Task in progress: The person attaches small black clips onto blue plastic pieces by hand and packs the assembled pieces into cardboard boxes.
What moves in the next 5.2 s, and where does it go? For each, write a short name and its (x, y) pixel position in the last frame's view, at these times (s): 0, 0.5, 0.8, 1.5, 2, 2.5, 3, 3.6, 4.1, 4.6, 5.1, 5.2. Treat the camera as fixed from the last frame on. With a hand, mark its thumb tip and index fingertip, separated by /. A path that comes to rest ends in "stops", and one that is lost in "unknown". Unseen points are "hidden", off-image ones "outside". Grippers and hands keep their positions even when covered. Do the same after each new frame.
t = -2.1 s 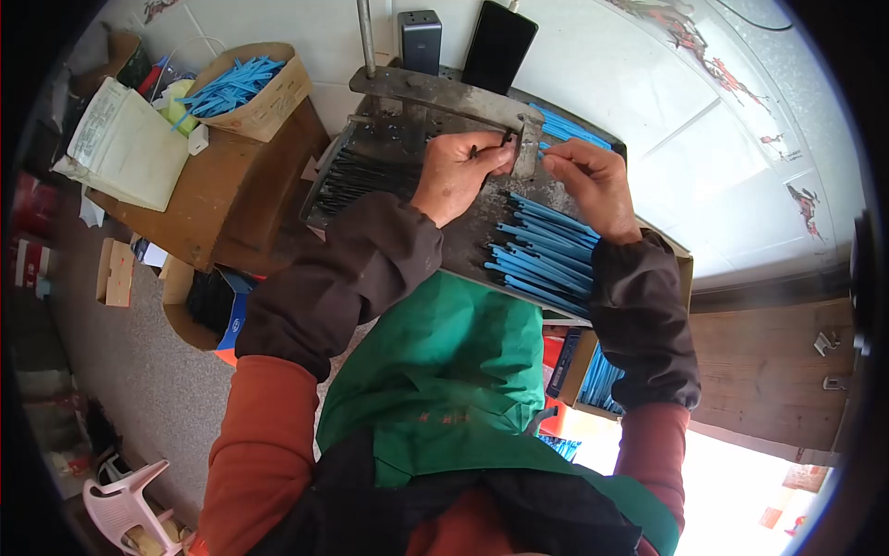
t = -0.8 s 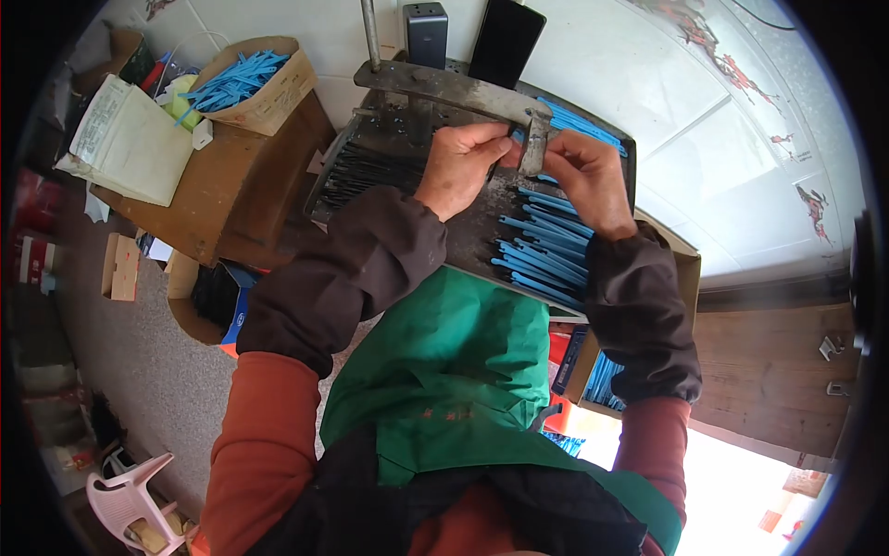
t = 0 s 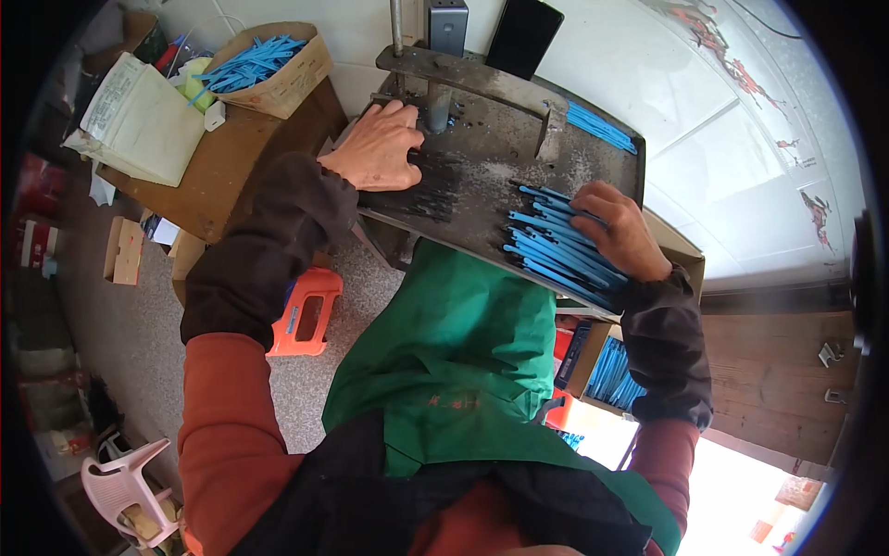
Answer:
bunch of thin black clips: (396, 150) (404, 104) (482, 112) (492, 115) (493, 117) (495, 128) (502, 130) (493, 122) (492, 123) (501, 131) (498, 122) (497, 123)
blue plastic piece: hidden (576, 123) (571, 149) (539, 124) (535, 122) (584, 193) hidden hidden hidden hidden hidden hidden
blue plastic piece: hidden hidden hidden hidden hidden hidden (574, 142) (539, 129) (538, 128) hidden hidden hidden
blue plastic piece: hidden hidden hidden hidden hidden hidden hidden hidden hidden (575, 149) (533, 124) (532, 125)
left hand: (406, 167)/(408, 149) (414, 115)/(425, 101) (508, 121)/(519, 123) (524, 130)/(524, 123) (529, 132)/(520, 127) (528, 134)/(526, 130) (533, 137)/(534, 138) (527, 130)/(527, 126) (525, 134)/(523, 127) (535, 135)/(535, 130) stops
right hand: (578, 222)/(578, 210) (580, 139)/(581, 125) (589, 155)/(591, 150) (560, 150)/(554, 158) (556, 147)/(553, 151) (582, 174)/(578, 159) (594, 148)/(590, 143) (566, 151)/(562, 162) (569, 152)/(567, 146) (592, 154)/(592, 147) (555, 149)/(555, 155) (558, 151)/(561, 156)

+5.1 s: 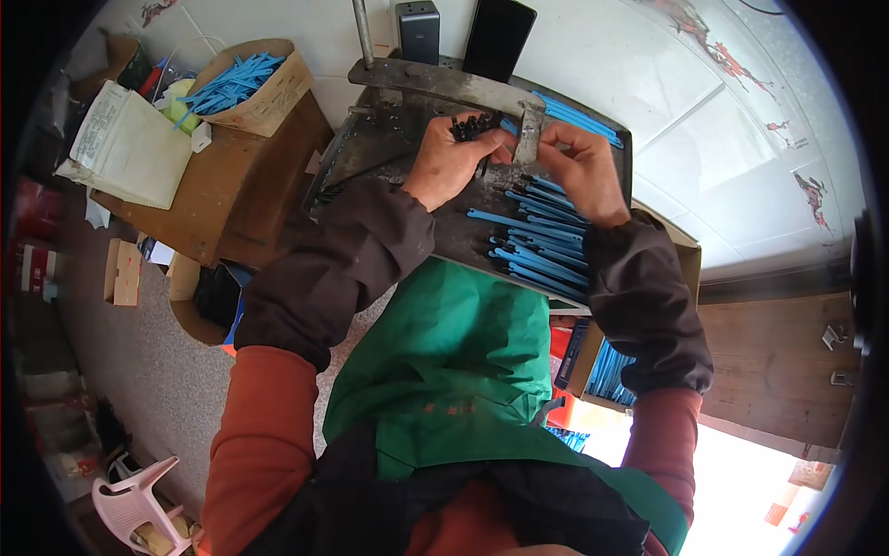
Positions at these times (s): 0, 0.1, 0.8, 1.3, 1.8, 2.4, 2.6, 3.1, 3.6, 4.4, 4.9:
blue plastic piece: hidden hidden hidden (558, 138) (555, 144) (513, 127) (509, 126) hidden hidden hidden hidden
blue plastic piece: hidden hidden hidden hidden hidden hidden hidden hidden (558, 129) (565, 131) (514, 126)
right hand: (534, 150)/(535, 156) (537, 152)/(541, 156) (572, 184)/(576, 182) (575, 139)/(575, 134) (572, 146)/(573, 138) (538, 152)/(535, 156) (542, 150)/(544, 146) (569, 190)/(567, 182) (572, 138)/(571, 129) (567, 142)/(563, 120) (535, 151)/(531, 160)

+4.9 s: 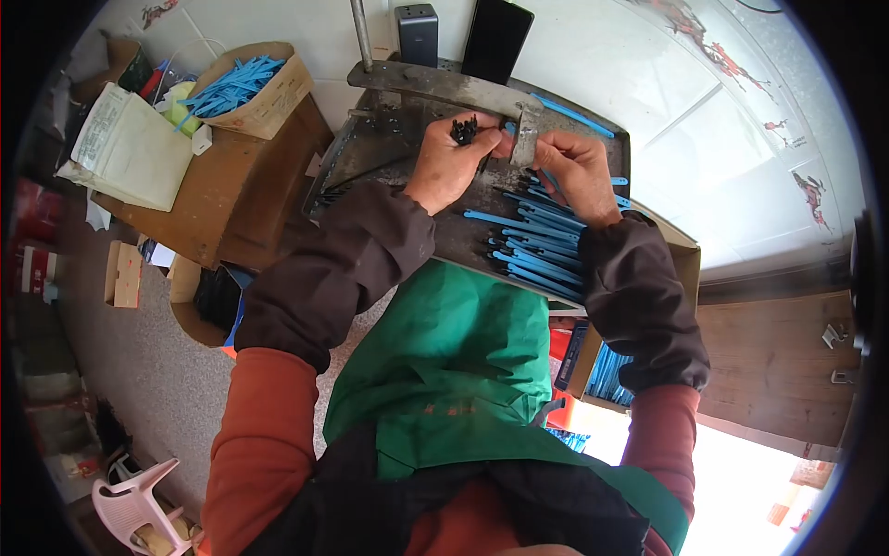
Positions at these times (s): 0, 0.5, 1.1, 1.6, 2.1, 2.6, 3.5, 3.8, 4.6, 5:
bunch of thin black clips: (464, 131) (462, 134) (399, 116) (423, 143) (425, 157) (411, 146) (402, 193) (249, 138) (458, 136) (473, 132)
blue plastic piece: (511, 128) (551, 158) hidden hidden hidden hidden hidden hidden hidden hidden
blue plastic piece: hidden hidden (479, 172) (492, 169) (495, 189) (491, 196) (479, 185) (341, 123) hidden hidden
blue plastic piece: (574, 117) (574, 117) (574, 117) (574, 117) (574, 117) (574, 117) (574, 117) (574, 117) (551, 129) (551, 136)
left hand: (500, 132)/(505, 128) (496, 129)/(505, 130) (435, 108)/(450, 109) (460, 138)/(476, 133) (467, 153)/(480, 146) (460, 150)/(467, 153) (454, 189)/(465, 165) (265, 104)/(277, 118) (490, 129)/(494, 129) (502, 136)/(506, 132)
right hand: (532, 153)/(529, 161) (567, 168)/(566, 166) (498, 173)/(495, 164) (502, 192)/(501, 180) (508, 209)/(515, 201) (509, 210)/(516, 197) (489, 199)/(497, 173) (496, 209)/(506, 167) (569, 131)/(566, 127) (575, 146)/(570, 143)

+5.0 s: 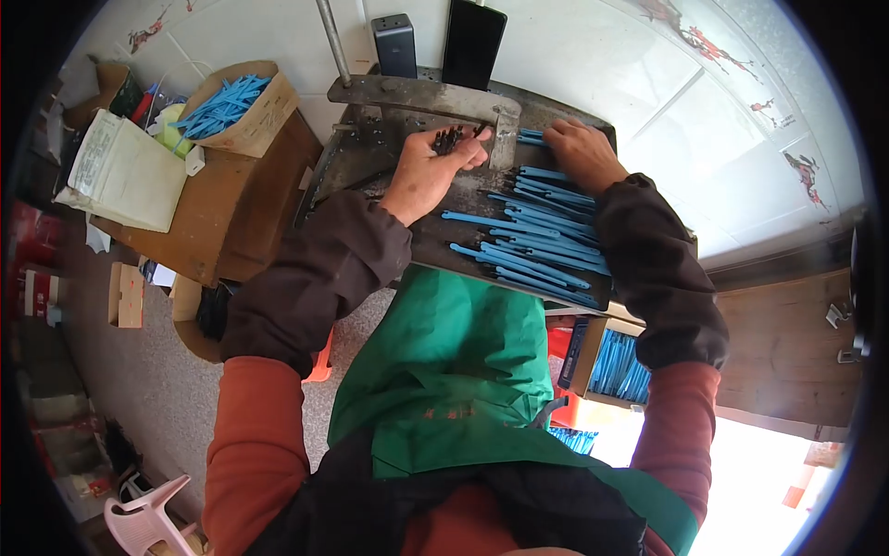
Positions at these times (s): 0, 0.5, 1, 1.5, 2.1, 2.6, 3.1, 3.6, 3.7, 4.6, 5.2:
bunch of thin black clips: (453, 139) (443, 139) (444, 137) (439, 138) (432, 148) (466, 185) (499, 222) (555, 219) (577, 194) (623, 228) (490, 264)
bundle of blue pieces with black clips: (545, 236) (545, 236) (545, 236) (545, 236) (545, 236) (553, 250) (550, 198) (592, 206) (629, 177) (662, 183) (664, 265)
blue plastic piece: hidden hidden (543, 136) (521, 143) (540, 142) hidden hidden hidden hidden hidden hidden
left hand: (480, 140)/(486, 136) (482, 143)/(483, 137) (483, 143)/(483, 136) (476, 139)/(479, 134) (457, 160)/(458, 149) (506, 254)/(484, 219) (516, 180)/(527, 203) (565, 175)/(575, 194) (612, 176)/(615, 203) (647, 178)/(649, 213) (502, 241)/(507, 242)
right hand: (559, 144)/(553, 141) (517, 156)/(516, 163) (556, 170)/(556, 168) (525, 152)/(517, 146) (552, 147)/(551, 142) (540, 280)/(536, 189) (543, 204)/(553, 162) (579, 211)/(593, 159) (601, 194)/(648, 140) (633, 204)/(658, 172) (659, 278)/(674, 273)

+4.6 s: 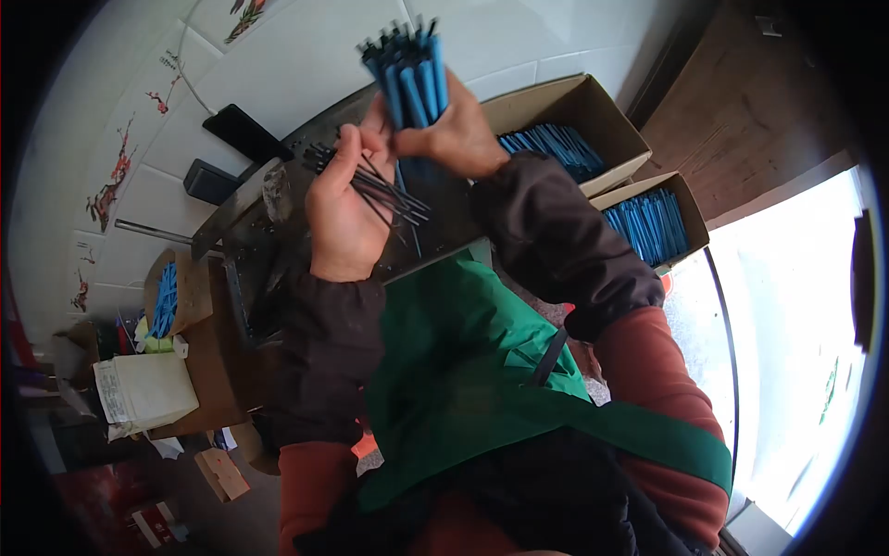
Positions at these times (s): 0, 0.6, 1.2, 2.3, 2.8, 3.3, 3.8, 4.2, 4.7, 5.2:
bunch of thin black clips: (364, 181) (344, 284) (350, 277) (346, 279) (354, 260) (392, 228) (282, 253) (253, 234) (270, 217) (275, 218)
bundle of blue pieces with black clips: (411, 90) (581, 125) (575, 139) hidden hidden hidden hidden hidden hidden hidden
bundle of plain blue plastic pieces: hidden hidden hidden (599, 234) (616, 229) (662, 215) (423, 59) (329, 134) (326, 160) (326, 160)
blue plastic piece with black clip: (404, 195) (404, 195) (404, 195) (404, 195) (404, 195) (434, 218) (403, 256) stops
left hand: (342, 126)/(375, 144) (348, 256)/(353, 253) (348, 251)/(349, 251) (346, 245)/(345, 244) (357, 242)/(368, 206) (396, 231)/(396, 220) (306, 237)/(309, 236) (267, 211)/(273, 211) (279, 199)/(294, 203) (284, 204)/(296, 216)
right hand: (398, 136)/(406, 84) (586, 140)/(599, 123) (574, 132)/(581, 108) (587, 246)/(610, 228) (613, 237)/(634, 222) (657, 210)/(660, 197) (427, 82)/(409, 52) (353, 141)/(321, 120) (250, 232)/(222, 154) (260, 491)/(148, 464)

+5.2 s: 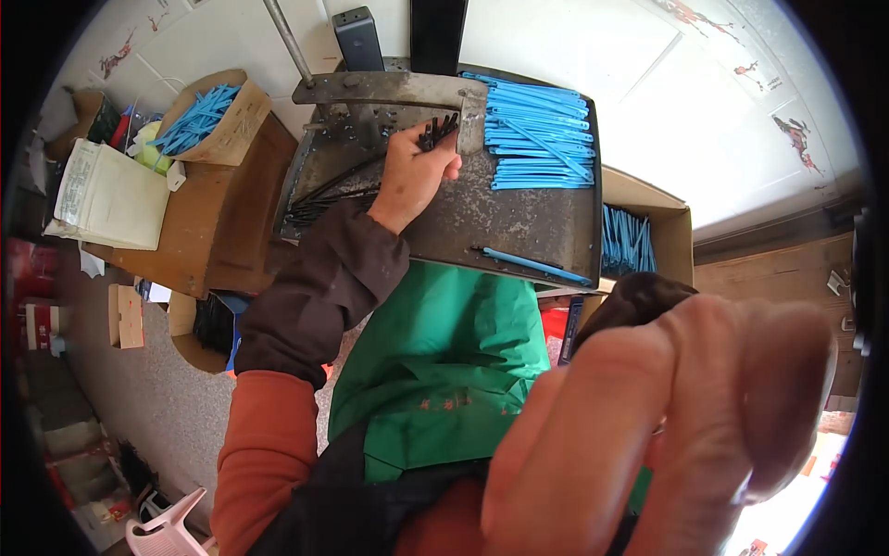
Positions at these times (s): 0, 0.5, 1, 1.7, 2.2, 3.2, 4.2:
blue plastic piece: hidden hidden hidden hidden hidden (514, 129) (514, 196)
left hand: (461, 130)/(459, 149) (461, 129)/(458, 153) (460, 129)/(458, 151) (455, 135)/(459, 152) (451, 137)/(457, 141) (460, 131)/(472, 131) (463, 132)/(465, 131)
right hand: (558, 531)/outside (581, 542)/outside (565, 530)/outside (530, 538)/outside (480, 511)/(410, 539) (526, 140)/(529, 131) (517, 166)/(519, 159)

